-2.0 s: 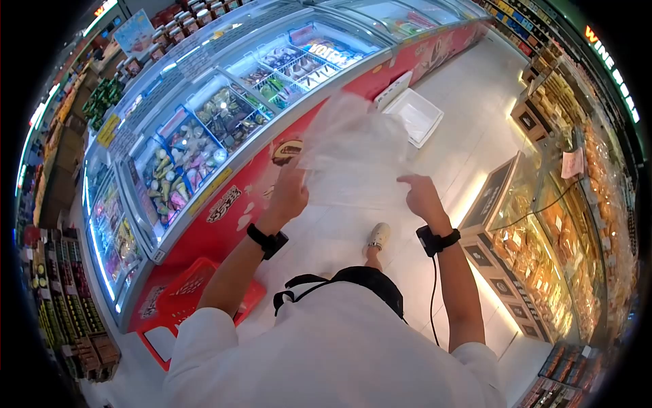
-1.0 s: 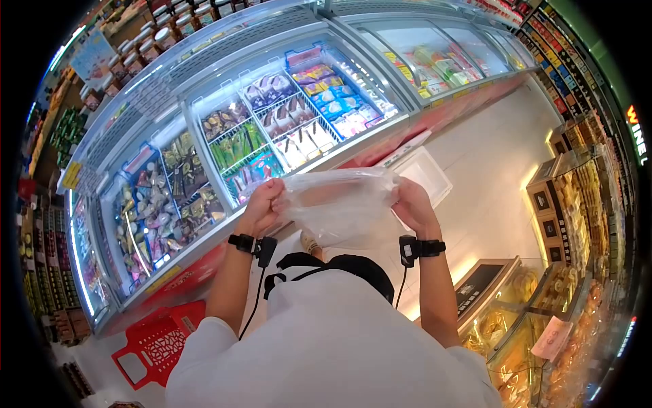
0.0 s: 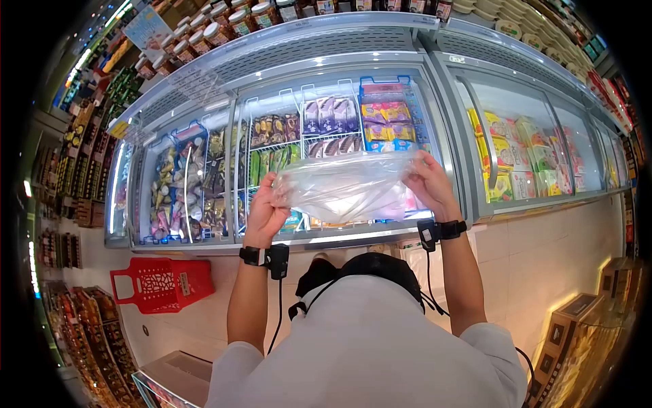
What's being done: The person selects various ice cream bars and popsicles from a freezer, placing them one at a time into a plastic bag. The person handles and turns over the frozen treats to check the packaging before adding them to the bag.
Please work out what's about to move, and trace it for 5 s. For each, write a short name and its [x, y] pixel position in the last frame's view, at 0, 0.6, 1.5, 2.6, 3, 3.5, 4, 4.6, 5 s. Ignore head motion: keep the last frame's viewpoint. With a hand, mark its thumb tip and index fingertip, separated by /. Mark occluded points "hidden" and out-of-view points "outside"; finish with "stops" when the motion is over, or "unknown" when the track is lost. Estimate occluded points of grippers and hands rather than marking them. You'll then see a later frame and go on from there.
clear plastic bag: [346, 187] [370, 164] [368, 189] [289, 203] [249, 212] [205, 220] [196, 220] [215, 207] [234, 193]
sliding glass freezer lid: [336, 143] [336, 143] [336, 143] [340, 155] [322, 153] [269, 161] [228, 173] [218, 168] [218, 168]
left hand: [278, 187]/[272, 176] [334, 187]/[321, 164] [325, 207]/[331, 178] [242, 230]/[241, 213] [214, 230]/[212, 215] [182, 233]/[181, 215] [176, 230]/[174, 211] [202, 209]/[198, 180] [205, 202]/[196, 168]
right hand: [414, 162]/[411, 154] [415, 141]/[411, 128] [413, 175]/[399, 171] [442, 168]/[447, 166] [410, 170]/[417, 168] [324, 176]/[335, 175] [275, 190]/[283, 182] [237, 210]/[238, 203] [282, 178]/[273, 168]

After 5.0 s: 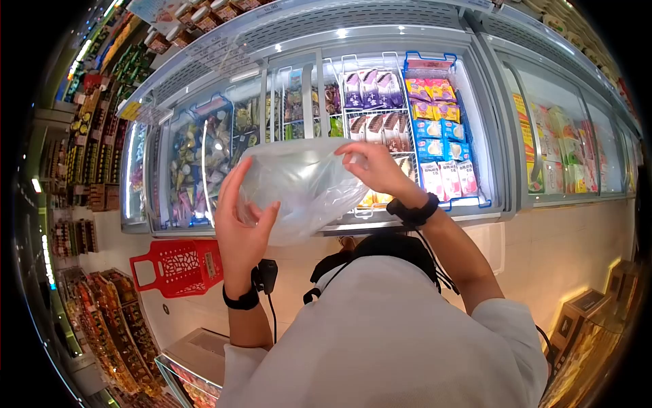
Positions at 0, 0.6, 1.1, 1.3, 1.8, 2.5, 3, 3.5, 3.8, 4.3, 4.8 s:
clear plastic bag: [301, 189] [400, 183] [412, 181] [409, 177] [404, 175] [403, 173] [406, 162] [408, 167] [409, 170] [417, 169] [418, 168]
pink and white ice cream packet: [467, 178] [467, 178] [467, 178] [467, 178] [462, 180] [457, 180] [461, 148] [461, 102] [480, 119] [503, 142] [499, 145]
left hand: [269, 205]/[255, 162] [353, 211]/[356, 179] [382, 214]/[366, 172] [390, 213]/[367, 169] [380, 205]/[360, 168] [384, 202]/[361, 168] [385, 195]/[363, 158] [386, 199]/[364, 163] [390, 198]/[368, 163] [396, 198]/[374, 162] [393, 195]/[375, 158]
right hand: [351, 168]/[340, 155] [444, 180]/[430, 150] [453, 156]/[446, 155] [472, 154]/[471, 154] [464, 164]/[464, 162] [447, 165]/[449, 165] [477, 137]/[476, 141] [496, 96]/[490, 94] [496, 87]/[480, 86] [514, 106]/[505, 100] [521, 116]/[500, 105]

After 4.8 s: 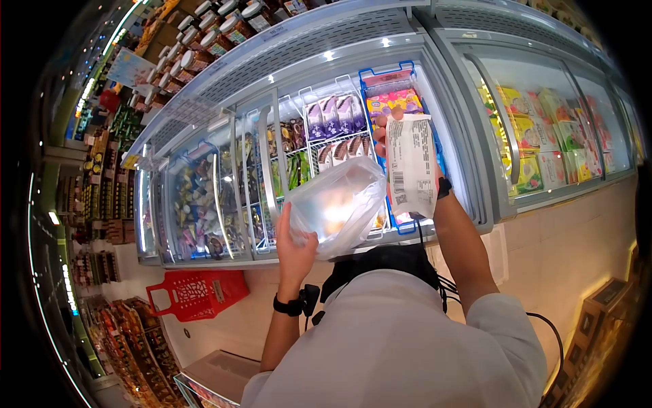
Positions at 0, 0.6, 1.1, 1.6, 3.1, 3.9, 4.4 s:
clear plastic bag: [334, 204] [331, 215] [344, 205] [335, 211] [343, 212] [333, 219] [327, 228]
pink and white ice cream packet: [411, 165] [350, 181] [327, 216] [347, 219] [365, 206] [353, 208] [340, 222]
blue ice cream packet: [427, 164] [427, 164] [427, 164] [427, 164] [427, 167] [424, 161] [410, 151]
left hand: [311, 234]/[288, 203] [319, 233]/[292, 200] [332, 225]/[304, 198] [330, 228]/[302, 201] [326, 235]/[299, 212] [315, 247]/[293, 221] [305, 248]/[292, 220]
right hand: [432, 123]/[402, 118] [355, 139]/[352, 141] [322, 214]/[323, 212] [353, 218]/[348, 209] [417, 172]/[417, 174] [423, 162]/[423, 169] [407, 163]/[412, 156]

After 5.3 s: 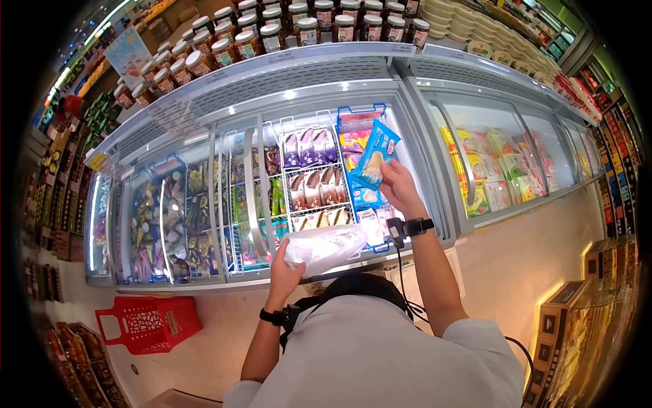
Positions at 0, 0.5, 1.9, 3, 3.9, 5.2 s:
clear plastic bag: [324, 248] [330, 246] [323, 242] [343, 239] [338, 234] [328, 242]
blue ice cream packet: [376, 155] [398, 153] [324, 237] hidden [344, 224] hidden
pink and white ice cream packet: [405, 217] [405, 217] [405, 217] [402, 218] [400, 184] [386, 145]
left hand: [301, 264]/[287, 239] [311, 261]/[296, 239] [305, 255]/[289, 228] [325, 263]/[306, 237] [316, 258]/[301, 229] [306, 260]/[295, 233]
right hand: [383, 162]/[375, 156] [400, 157]/[381, 157] [349, 226]/[345, 225] [398, 212]/[403, 211] [397, 182]/[410, 178] [407, 135]/[380, 130]

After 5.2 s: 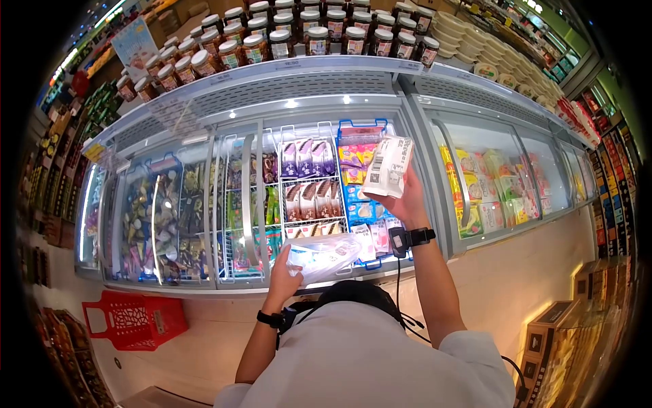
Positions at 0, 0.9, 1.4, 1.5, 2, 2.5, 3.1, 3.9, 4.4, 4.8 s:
clear plastic bag: [322, 258] [321, 256] [322, 256] [319, 258] [314, 255] [313, 254] [328, 251] [333, 247] stops
pink and white ice cream packet: [388, 167] [371, 187] [354, 187] [347, 192] [309, 256] [317, 252] [352, 235] [357, 224] [361, 224] [358, 234]
blue ice cream packet: [383, 192] [383, 192] [383, 192] [383, 192] [383, 192] [383, 192] [383, 192] [381, 192] [381, 189] [389, 175]
left hand: [299, 274]/[290, 247] [298, 271]/[284, 242] [300, 271]/[285, 243] [296, 272]/[281, 243] [299, 266]/[281, 237] [296, 270]/[280, 240] [306, 272]/[290, 249] [317, 269]/[302, 250] [319, 267]/[304, 249] [314, 272]/[301, 252]
right hand: [410, 159]/[384, 151] [390, 178]/[358, 176] [363, 182]/[352, 180] [354, 191]/[350, 185] [318, 260]/[313, 248] [320, 247]/[320, 247] [379, 212]/[378, 214] [380, 188]/[379, 185] [385, 186]/[385, 183] [392, 177]/[392, 172]

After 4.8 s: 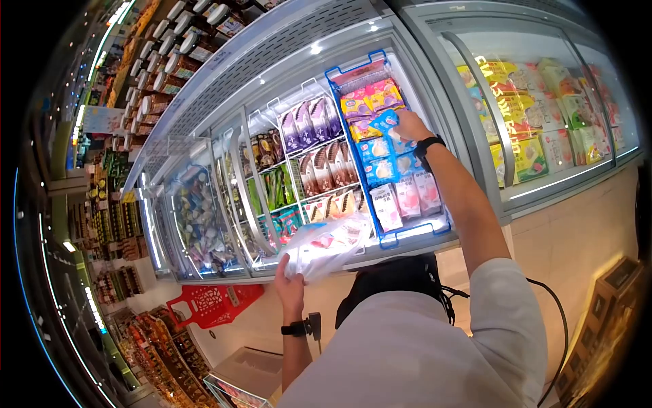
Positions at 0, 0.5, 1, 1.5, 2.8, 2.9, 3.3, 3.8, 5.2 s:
clear plastic bag: [324, 247] [324, 249] [322, 251] [323, 252] [307, 257] [302, 259] [294, 259] [285, 267] [306, 247]
blue ice cream packet: [391, 130] [392, 118] [393, 138] [388, 153] [302, 254] [302, 255] [291, 262] [283, 265] [306, 229]
left hand: [299, 276]/[287, 255] [300, 278]/[288, 258] [300, 278]/[288, 258] [301, 278]/[288, 258] [291, 272]/[271, 250] [286, 273]/[269, 253] [274, 279]/[262, 260] [265, 281]/[258, 263] [280, 263]/[263, 250]
right hand: [395, 132]/[397, 123] [397, 121]/[397, 113] [393, 127]/[385, 116] [387, 152]/[378, 139] [309, 260]/[301, 250] [308, 255]/[301, 245] [331, 234]/[327, 230] [318, 248]/[313, 236] [394, 133]/[394, 122]

